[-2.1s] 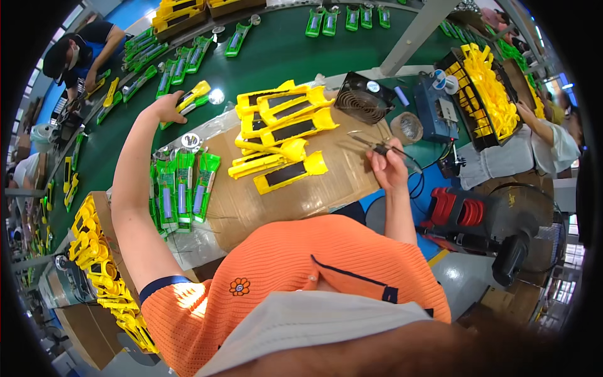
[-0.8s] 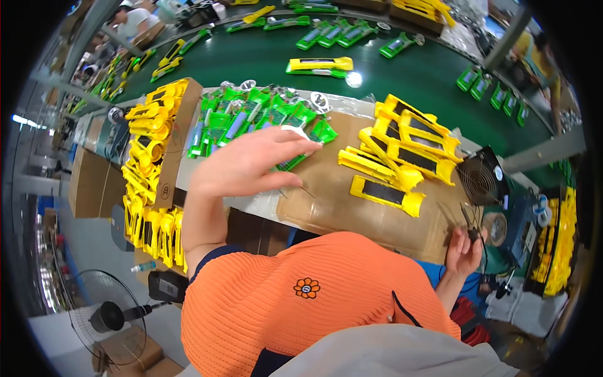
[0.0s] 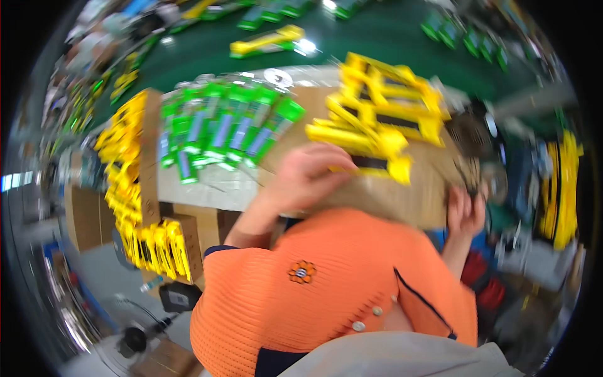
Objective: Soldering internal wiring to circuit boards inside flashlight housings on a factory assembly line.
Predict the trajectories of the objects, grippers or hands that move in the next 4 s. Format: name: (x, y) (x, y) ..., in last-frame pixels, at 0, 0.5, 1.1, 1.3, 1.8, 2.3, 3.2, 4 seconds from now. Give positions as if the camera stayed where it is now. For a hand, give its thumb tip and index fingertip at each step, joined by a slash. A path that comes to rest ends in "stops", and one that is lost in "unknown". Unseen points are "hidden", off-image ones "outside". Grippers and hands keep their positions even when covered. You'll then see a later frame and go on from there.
soldering iron: (472, 191) (470, 193) (468, 195) (468, 194) (466, 194) (469, 196) (469, 191) (445, 193)
yellow flashlight shell with black panel: (371, 164) (371, 163) (380, 172) (378, 173) (380, 173) (373, 172) stops
green flashlight housing with battery and circuit board: hidden hidden hidden hidden hidden hidden outside (350, 192)
left hand: (340, 175)/(348, 168) (352, 182)/(361, 171) (352, 179)/(360, 172) (336, 148)/(343, 140) (364, 184)/(374, 174) (288, 44)/(291, 28) outside (329, 197)/(344, 177)
right hand: (479, 202)/(484, 187) (478, 201)/(478, 195) (475, 204)/(475, 196) (476, 203)/(476, 194) (475, 203)/(475, 195) (477, 203)/(479, 193) (476, 200)/(476, 193) (450, 204)/(453, 195)

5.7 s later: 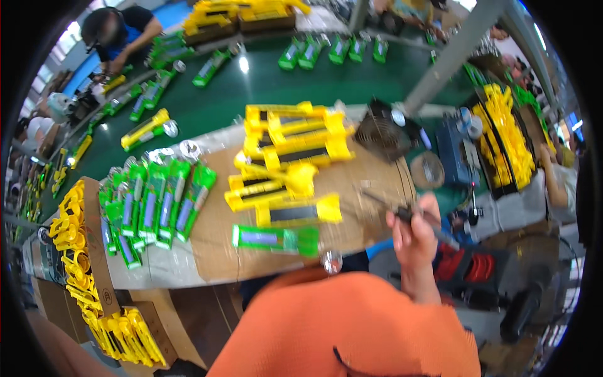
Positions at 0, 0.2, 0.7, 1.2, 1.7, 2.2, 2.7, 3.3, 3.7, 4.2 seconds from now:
soldering iron: (405, 214) (397, 216) (389, 215) (382, 233) (347, 253) (345, 247) (335, 247) (334, 246) (344, 245) (377, 227)
right hand: (417, 218)/(417, 213) (409, 220)/(412, 211) (401, 219)/(404, 213) (391, 239)/(394, 229) (356, 257)/(362, 247) (355, 246)/(360, 241) (345, 249)/(351, 242) (342, 249)/(349, 242) (352, 248)/(359, 239) (388, 229)/(390, 224)

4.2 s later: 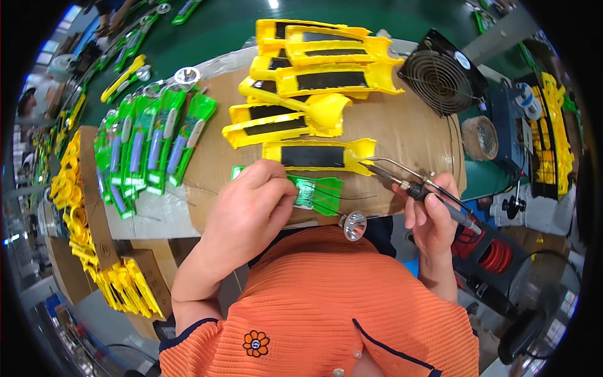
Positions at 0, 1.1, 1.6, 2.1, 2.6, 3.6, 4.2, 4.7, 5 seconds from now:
soldering iron: (417, 191) (412, 186) (392, 173) (385, 182) (374, 182) (393, 182) (410, 185) (392, 182) (419, 189)
yellow flashlight shell with black panel: (316, 156) (316, 156) (316, 156) (316, 156) (316, 156) (316, 156) (352, 174) (345, 171) (344, 172)
green flashlight housing with battery and circuit board: (299, 191) (297, 206) stops
left hand: (289, 196)/(291, 192) (332, 205)/(345, 195) (291, 171)/(289, 163) (300, 171)/(307, 170) (302, 173)/(304, 172) (301, 174)/(306, 170) (293, 177)/(298, 168) (319, 189)/(326, 182) (330, 177)/(333, 173)
right hand: (431, 199)/(433, 192) (425, 192)/(430, 182) (404, 180)/(412, 172) (397, 185)/(405, 180) (385, 186)/(394, 181) (405, 183)/(413, 181) (422, 189)/(428, 184) (404, 188)/(406, 180) (434, 193)/(437, 184)

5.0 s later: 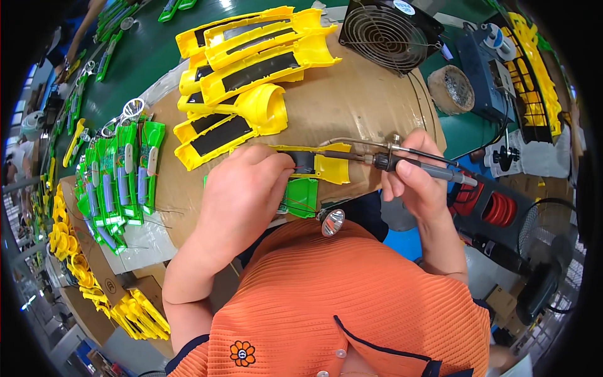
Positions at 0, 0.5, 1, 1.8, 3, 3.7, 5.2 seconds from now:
soldering iron: (385, 162) (375, 167) (365, 170) (385, 164) (388, 167) (366, 194) (383, 162)
yellow flashlight shell with black panel: (300, 162) (302, 163) (302, 163) (306, 165) (268, 150) stops
green flashlight housing with battery and circuit board: (295, 197) (295, 197) (295, 197) (295, 197) (295, 197) (278, 193) (280, 192)
left hand: (285, 171)/(286, 166) (287, 175)/(284, 174) (287, 175)/(282, 175) (288, 176)/(282, 178) (210, 234)/(212, 217) (265, 212)/(270, 200) (264, 208)/(266, 199)
right hand: (403, 162)/(406, 152) (388, 169)/(396, 160) (376, 174)/(386, 165) (400, 165)/(400, 162) (404, 170)/(404, 158) (383, 194)/(389, 184) (398, 166)/(401, 159)

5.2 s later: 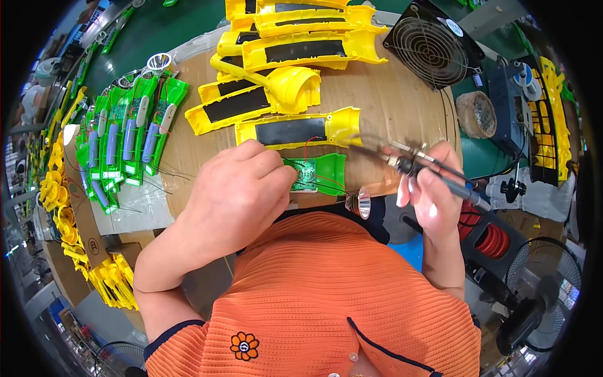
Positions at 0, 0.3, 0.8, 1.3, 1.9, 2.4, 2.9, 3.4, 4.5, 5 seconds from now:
soldering iron: (408, 166) (426, 145) (433, 146) (438, 149) (438, 145) (438, 143) (440, 144) (447, 144) (432, 142) (431, 152)
yellow flashlight shell with black panel: (295, 130) (298, 131) (298, 165) outside (136, 28) stops
green flashlight housing with battery and circuit board: (301, 174) (292, 174) (313, 185) outside (161, 15) stops
yellow flashlight shell with black panel: (269, 82) (269, 82) (269, 82) (269, 82) (274, 88) (260, 36) (288, 175) (272, 131) stops
left hand: (280, 188)/(286, 179) (267, 157)/(274, 139) (266, 201)/(291, 158) (170, 18)/outside (242, 109)/(264, 82) (239, 41)/(258, 2) (299, 162)/(309, 141) outside (196, 201)/(210, 164) (224, 189)/(235, 160)
right hand: (422, 173)/(425, 167) (440, 150)/(439, 151) (447, 153)/(447, 153) (454, 154)/(450, 156) (454, 152)/(450, 149) (451, 152)/(450, 155) (453, 152)/(452, 157) (459, 153)/(459, 158) (446, 149)/(447, 143) (444, 165)/(443, 154)

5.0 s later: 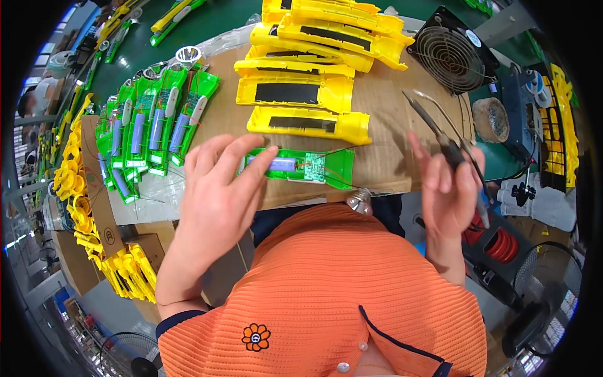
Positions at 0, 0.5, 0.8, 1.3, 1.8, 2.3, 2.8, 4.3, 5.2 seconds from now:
soldering iron: (451, 154) (394, 180) (380, 175) (373, 176) (407, 169) (443, 155) (435, 149) (379, 148) (378, 149)
yellow flashlight shell with black panel: (306, 124) (306, 124) (306, 124) (306, 124) (306, 124) (306, 124) (330, 129) (344, 142) (344, 142)
green flashlight housing with battery and circuit board: (300, 166) (307, 166) (308, 166) stops
left hand: (256, 181)/(270, 153) (296, 177)/(298, 168) (290, 174)/(296, 168) (290, 175)/(296, 167) (291, 175)/(297, 169) (304, 170)/(309, 154) (316, 132)/(324, 119) (306, 139)/(309, 137) unknown
right hand: (462, 165)/(462, 156) (409, 182)/(416, 175) (393, 177)/(403, 169) (386, 180)/(396, 173) (423, 169)/(428, 161) (458, 157)/(457, 154) (451, 152)/(449, 149) (392, 149)/(399, 145) (391, 152)/(399, 147)

